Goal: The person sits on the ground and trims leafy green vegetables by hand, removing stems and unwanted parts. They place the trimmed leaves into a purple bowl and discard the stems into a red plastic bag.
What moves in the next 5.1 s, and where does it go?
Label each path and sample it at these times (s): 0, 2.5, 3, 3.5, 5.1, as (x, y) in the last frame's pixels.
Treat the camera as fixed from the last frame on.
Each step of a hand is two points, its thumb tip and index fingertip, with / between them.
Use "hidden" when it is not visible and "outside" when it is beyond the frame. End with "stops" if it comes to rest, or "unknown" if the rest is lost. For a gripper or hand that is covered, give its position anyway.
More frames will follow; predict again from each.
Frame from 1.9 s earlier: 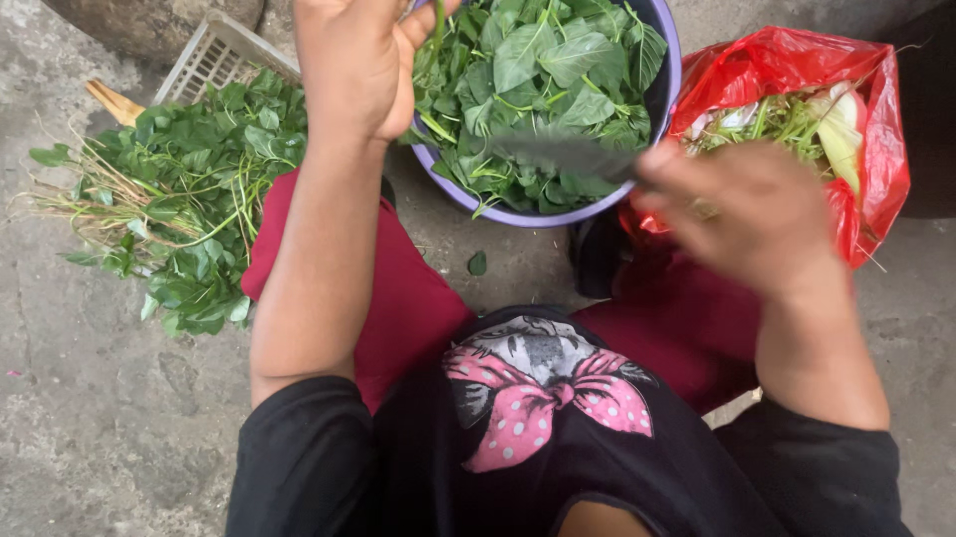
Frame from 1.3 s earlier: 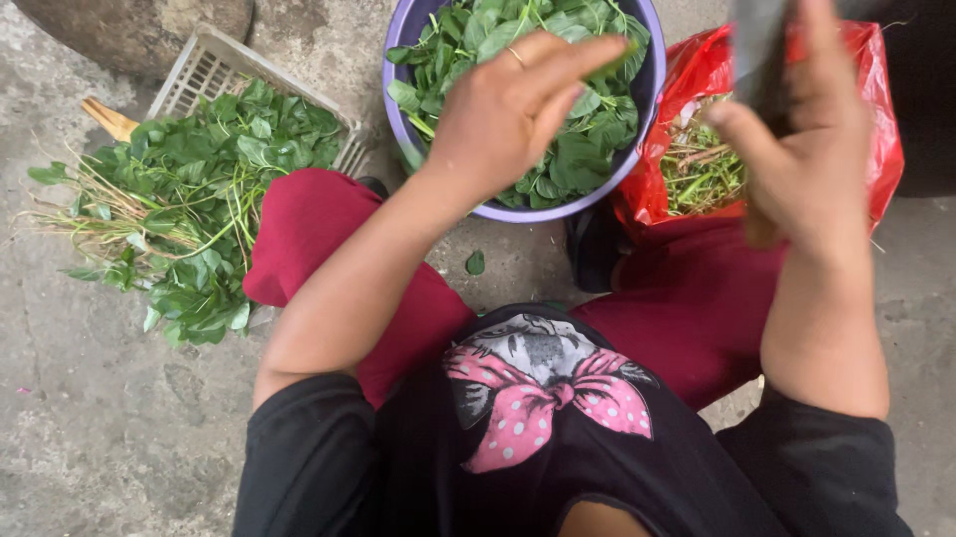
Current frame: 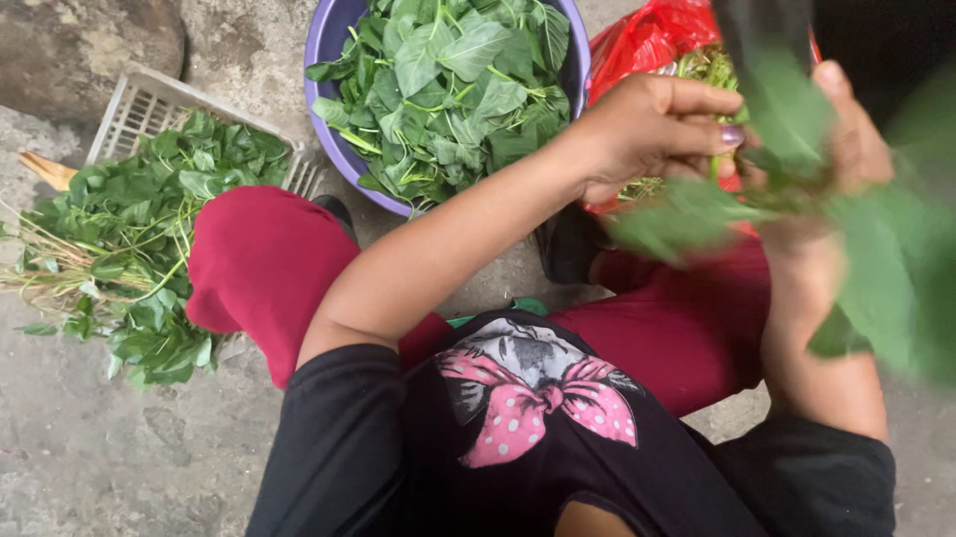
wooden-handled kitchen knife: (766, 37) (429, 23) (457, 15) outside outside
leafy green stalk: (784, 186) (443, 76) (426, 40) (408, 1) (444, 34)
left hand: (717, 128)/(735, 110) outside unknown
right hand: (766, 133)/(841, 72) (474, 93)/(404, 34) (485, 72)/outside (476, 11)/outside outside

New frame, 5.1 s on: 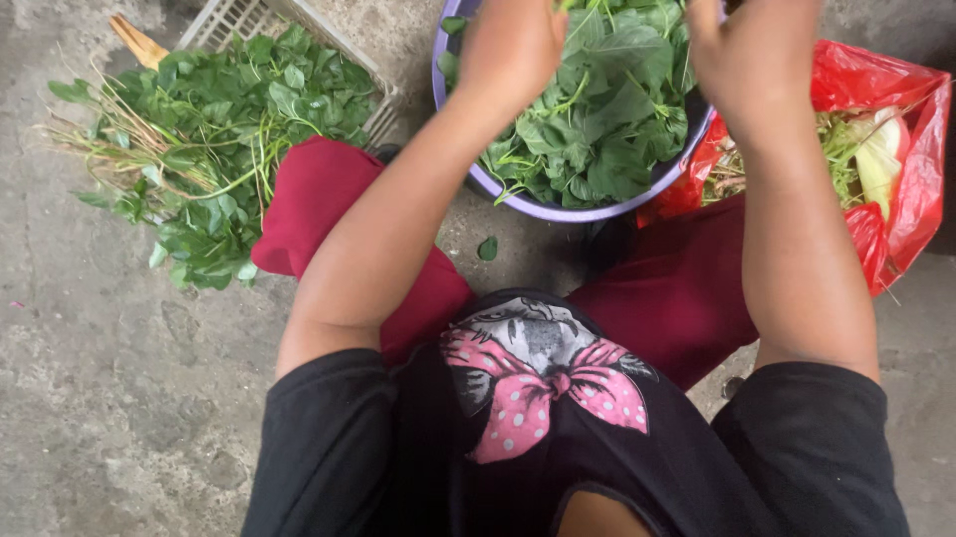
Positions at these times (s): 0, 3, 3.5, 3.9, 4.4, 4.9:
wooden-handled kitchen knife: (726, 12) (756, 38) (764, 31) (643, 46) (663, 65) (644, 71)
right hand: (719, 6)/(724, 7) outside outside (636, 40)/outside (679, 27)/outside (638, 44)/outside

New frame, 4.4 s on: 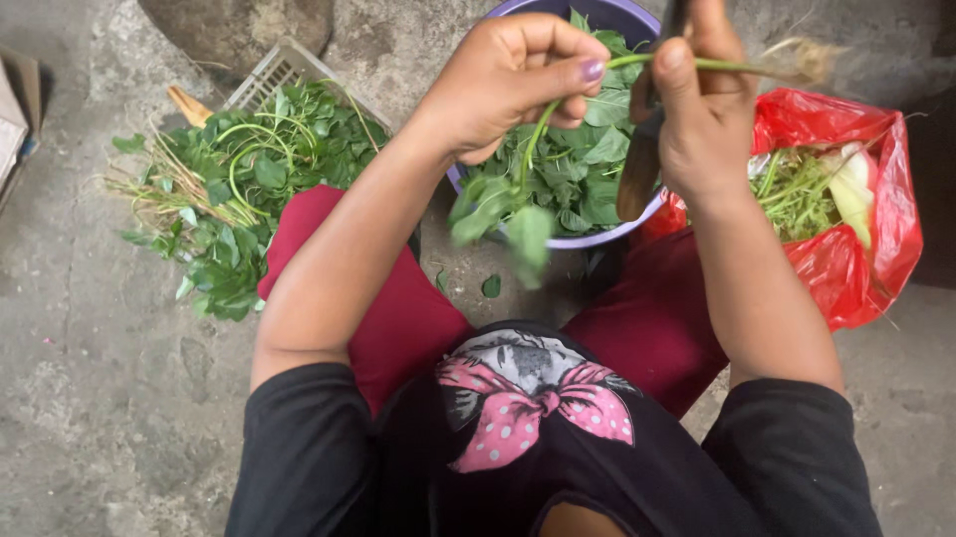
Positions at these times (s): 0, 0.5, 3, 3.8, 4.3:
wooden-handled kitchen knife: (656, 87) (638, 91) hidden (682, 112) (693, 75)
leafy green stalk: (597, 67) (598, 74) hidden (628, 109) (619, 147)
right hand: (666, 50)/outside (630, 66)/outside (888, 201)/(905, 194) (654, 109)/(685, 38) (688, 107)/(708, 55)

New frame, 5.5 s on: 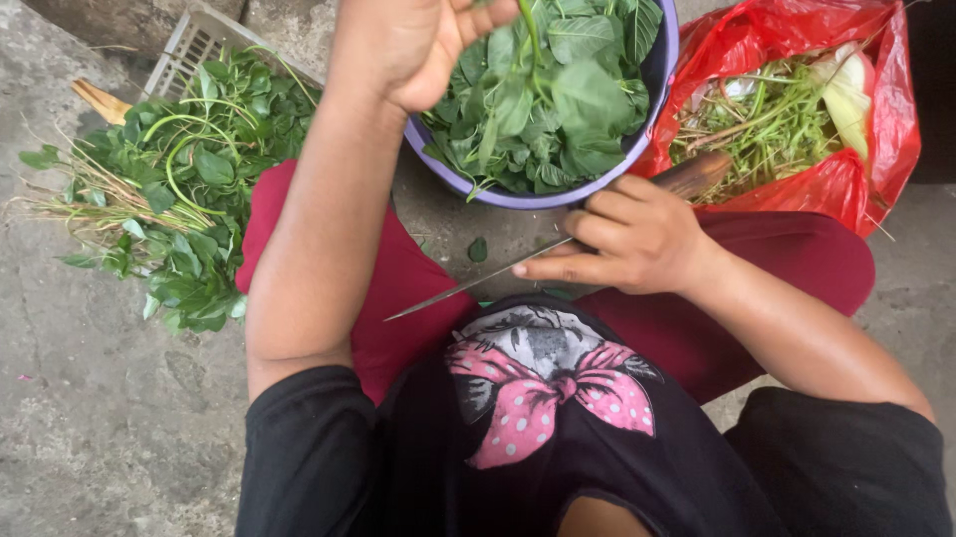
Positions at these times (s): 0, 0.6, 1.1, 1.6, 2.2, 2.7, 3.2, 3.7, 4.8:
wooden-handled kitchen knife: (565, 242) (863, 109) (654, 34) outside outside outside outside outside outside
leafy green stalk: hidden hidden (597, 56) (587, 18) outside (549, 16) (552, 7) outside hidden
right hand: (551, 253)/(513, 267) (816, 164)/(896, 82) (656, 97)/(688, 30) (625, 54)/outside (584, 40)/outside (577, 39)/outside (579, 33)/outside (567, 38)/outside outside

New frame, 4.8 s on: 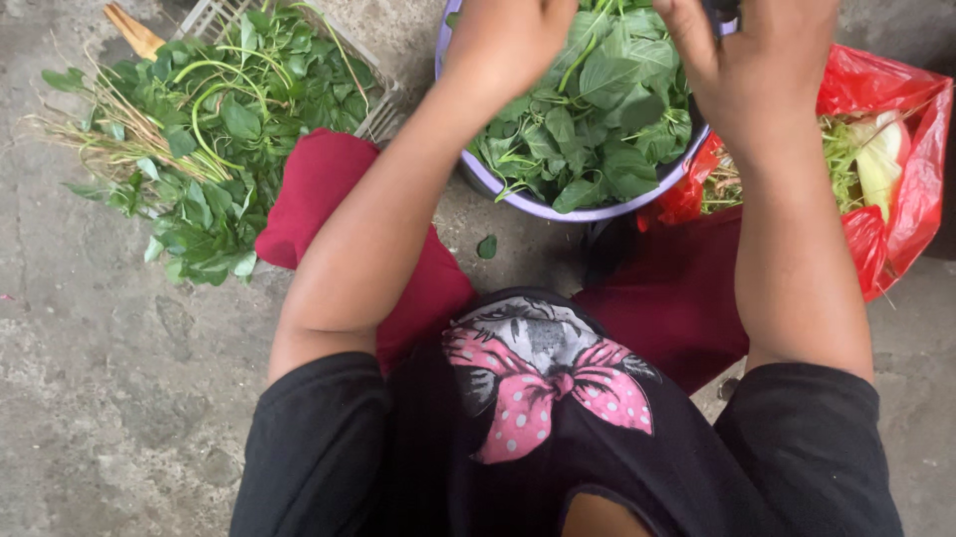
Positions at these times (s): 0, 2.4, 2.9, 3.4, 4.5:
wooden-handled kitchen knife: (721, 15) (805, 94) (778, 17) (697, 23) (655, 86)
right hand: (696, 7)/(711, 1) (839, 10)/(819, 48) (774, 10)/outside outside (669, 8)/(657, 49)

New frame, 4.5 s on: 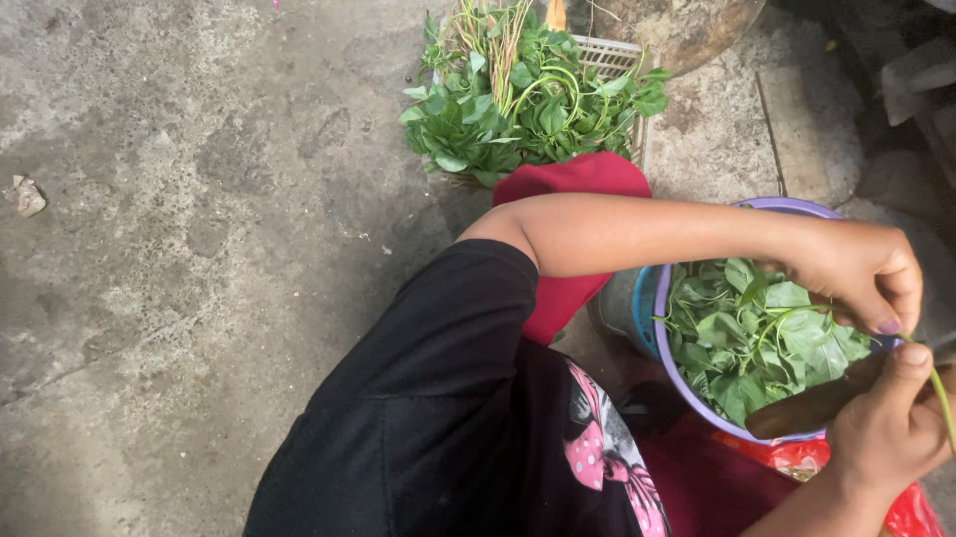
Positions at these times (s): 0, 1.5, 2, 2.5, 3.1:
wooden-handled kitchen knife: (836, 397) hidden (866, 474) (787, 385) (836, 378)
leafy green stalk: (905, 340) (842, 191) (892, 249) (887, 293) (955, 301)
left hand: (888, 340)/(891, 343) (922, 135)/(909, 123) (951, 144)/outside (864, 201)/(867, 226) (926, 292)/outside

